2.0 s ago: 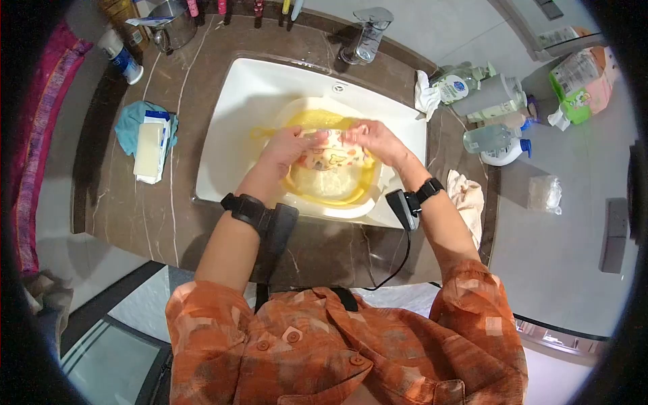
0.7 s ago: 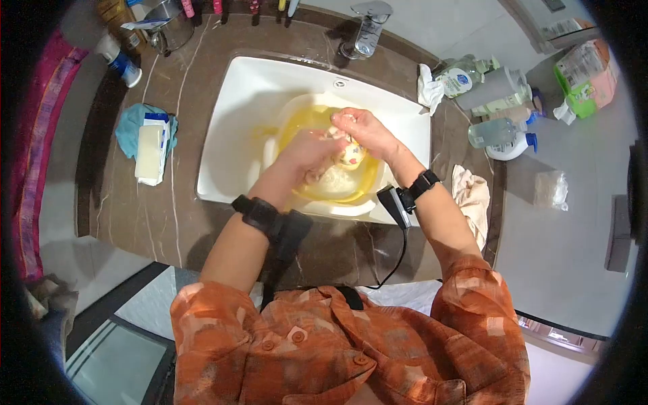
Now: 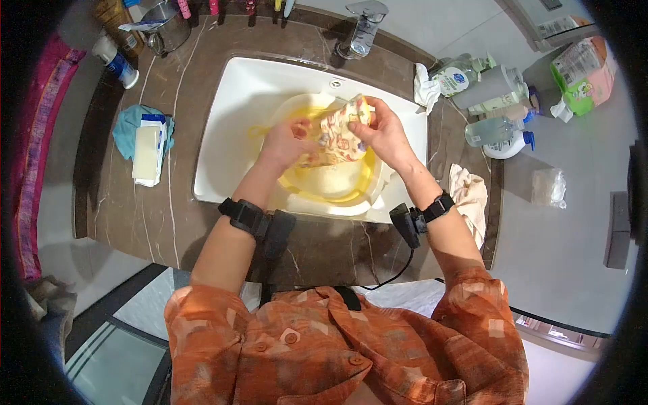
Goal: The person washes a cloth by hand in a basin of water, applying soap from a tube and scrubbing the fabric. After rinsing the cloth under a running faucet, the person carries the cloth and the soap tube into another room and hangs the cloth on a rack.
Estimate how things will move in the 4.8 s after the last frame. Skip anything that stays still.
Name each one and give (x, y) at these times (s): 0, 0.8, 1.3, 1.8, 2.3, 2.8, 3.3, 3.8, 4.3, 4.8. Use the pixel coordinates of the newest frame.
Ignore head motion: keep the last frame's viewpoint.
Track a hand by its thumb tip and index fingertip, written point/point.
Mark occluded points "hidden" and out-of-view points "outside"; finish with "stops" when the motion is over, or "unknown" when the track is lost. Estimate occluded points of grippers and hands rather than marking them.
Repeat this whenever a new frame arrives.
yellow patterned cloth: (336, 137) (332, 148) (320, 179) (323, 143) (315, 151) (318, 157) (316, 151) (311, 145) (318, 154) (315, 170)
left hand: (325, 145)/(316, 123) (318, 133)/(317, 132) (303, 133)/(311, 136) (319, 122)/(316, 131) (308, 125)/(316, 137) (307, 130)/(301, 124) (300, 135)/(299, 129) (305, 131)/(304, 134) (300, 136)/(295, 133) (310, 134)/(316, 140)
right hand: (350, 124)/(354, 102) (352, 145)/(349, 141) (301, 137)/(306, 139) (324, 131)/(328, 130) (315, 157)/(317, 150) (326, 159)/(330, 152) (329, 145)/(330, 140) (331, 157)/(325, 145) (333, 163)/(331, 156) (333, 179)/(318, 165)

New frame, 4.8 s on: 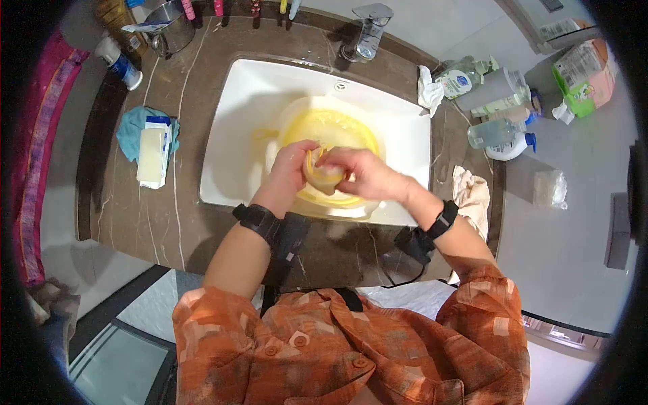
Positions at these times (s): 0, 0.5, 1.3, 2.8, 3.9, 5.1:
yellow patterned cloth: (321, 172) (331, 152) hidden (334, 168) (247, 148) (269, 156)
white and yellow basin: (327, 158) (327, 158) (327, 158) (327, 158) (361, 156) (453, 172)
left hand: (316, 137)/(321, 143) (344, 166)/(343, 161) (329, 184)/(325, 175) (328, 181)/(318, 160) (253, 151)/(248, 146) (259, 151)/(259, 138)
right hand: (339, 182)/(324, 168) (339, 148)/(331, 136) (331, 173)/(329, 165) (339, 173)/(335, 173) (406, 128)/(413, 118) (511, 181)/(510, 169)

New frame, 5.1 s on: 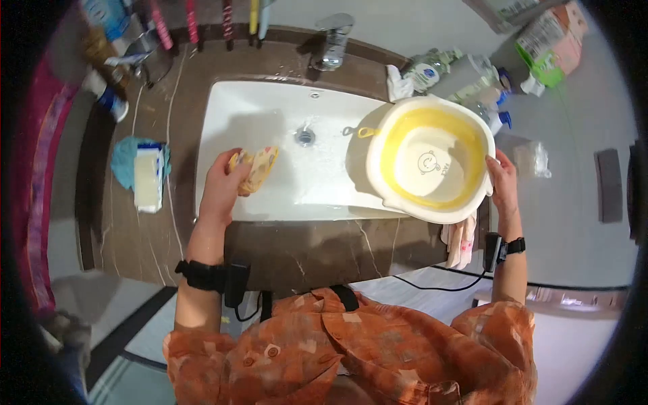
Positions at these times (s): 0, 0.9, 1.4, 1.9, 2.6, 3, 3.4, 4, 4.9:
yellow patterned cloth: (256, 168) (310, 142) (309, 126) (300, 101) (315, 104) (302, 125) (292, 115) (295, 133) (303, 132)
white and yellow basin: (431, 160) (454, 170) stops
left hand: (246, 164)/(245, 153) (303, 145)/(299, 116) (276, 124)/(273, 105) (289, 89)/(303, 89) (301, 84)/(312, 86) (276, 103)/(283, 105) (287, 111)/(299, 109) (277, 118)/(280, 122) (293, 116)/(292, 113)
right hand: (488, 158)/(485, 148) (479, 177)/(480, 160) (351, 108)/(344, 111) (359, 32)/(346, 41) (352, 82)/(349, 73) (319, 125)/(314, 121) (291, 107)/(298, 107) (315, 114)/(316, 111) (311, 107)/(309, 115)

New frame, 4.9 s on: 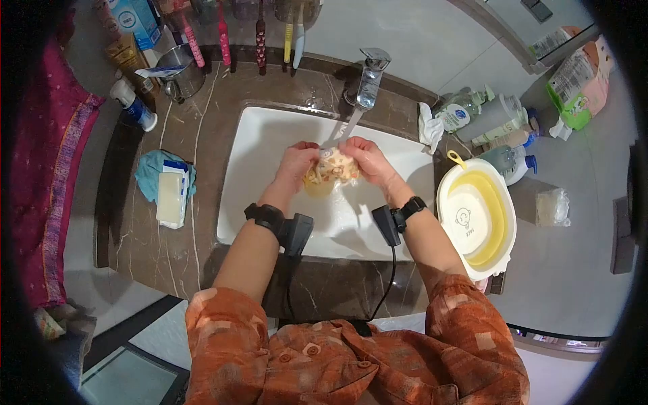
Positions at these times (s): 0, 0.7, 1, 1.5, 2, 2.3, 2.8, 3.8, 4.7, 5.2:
yellow patterned cloth: (330, 170) (335, 168) (335, 171) (337, 176) (343, 178) (347, 176) (337, 159) (328, 173) (328, 164) (342, 164)
left hand: (322, 152)/(321, 149) (331, 147)/(338, 141) (325, 156)/(330, 153) (322, 164)/(317, 152) (337, 177)/(341, 158) (332, 166)/(326, 159) (335, 161)/(337, 160) (321, 161)/(327, 158) (355, 93)/(370, 59) (345, 100)/(362, 73)
right hand: (340, 146)/(338, 152) (347, 143)/(338, 154) (340, 136)/(335, 139) (346, 157)/(338, 145) (350, 163)/(335, 145) (351, 157)/(348, 153) (339, 151)/(337, 148) (332, 150)/(337, 151) (340, 147)/(338, 142) (350, 138)/(349, 139)

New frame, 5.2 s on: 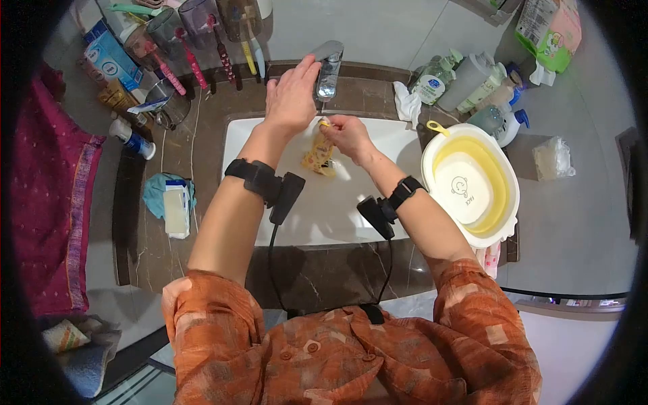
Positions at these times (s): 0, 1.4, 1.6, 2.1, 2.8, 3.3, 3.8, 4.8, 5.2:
yellow patterned cloth: (320, 154) (298, 204) (305, 186) (300, 196) (299, 196) (299, 196) (287, 188) (299, 215) (320, 213)
left hand: (303, 95)/(313, 67) (291, 179)/(304, 183) (284, 169)/(304, 173) (308, 208)/(312, 200) (307, 226)/(306, 217) (304, 196)/(301, 201) (289, 185)/(297, 181) (300, 189)/(319, 199) (327, 223)/(318, 213)
right hand: (322, 129)/(323, 130) (311, 218)/(304, 206) (318, 184)/(310, 176) (308, 186)/(304, 165) (308, 210)/(308, 204) (315, 218)/(308, 197) (308, 198)/(308, 178) (322, 198)/(298, 177) (325, 213)/(321, 204)

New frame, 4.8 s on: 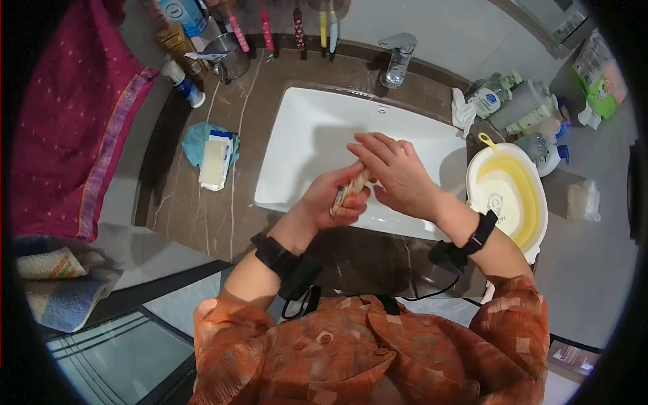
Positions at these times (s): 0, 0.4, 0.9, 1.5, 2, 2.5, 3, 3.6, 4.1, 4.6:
yellow patterned cloth: (350, 189) (363, 195) (380, 179) (366, 158) (406, 179) (385, 169) (379, 152) (425, 193) (371, 169) (380, 171)
left hand: (356, 164)/(373, 178) (369, 206)/(361, 195) (379, 164)/(403, 175) (376, 172)/(360, 169) (400, 166)/(417, 201) (398, 186)/(391, 187) (385, 163)/(369, 156) (434, 211)/(430, 209) (371, 175)/(361, 177) (231, 177)/(203, 163)
right hand: (376, 178)/(360, 150) (368, 196)/(365, 187) (394, 135)/(373, 110) (373, 126)/(366, 130) (443, 104)/(377, 100) (376, 115)/(371, 123) (382, 119)/(375, 126) (428, 116)/(413, 120) (379, 138)/(374, 142) (402, 157)/(396, 158)

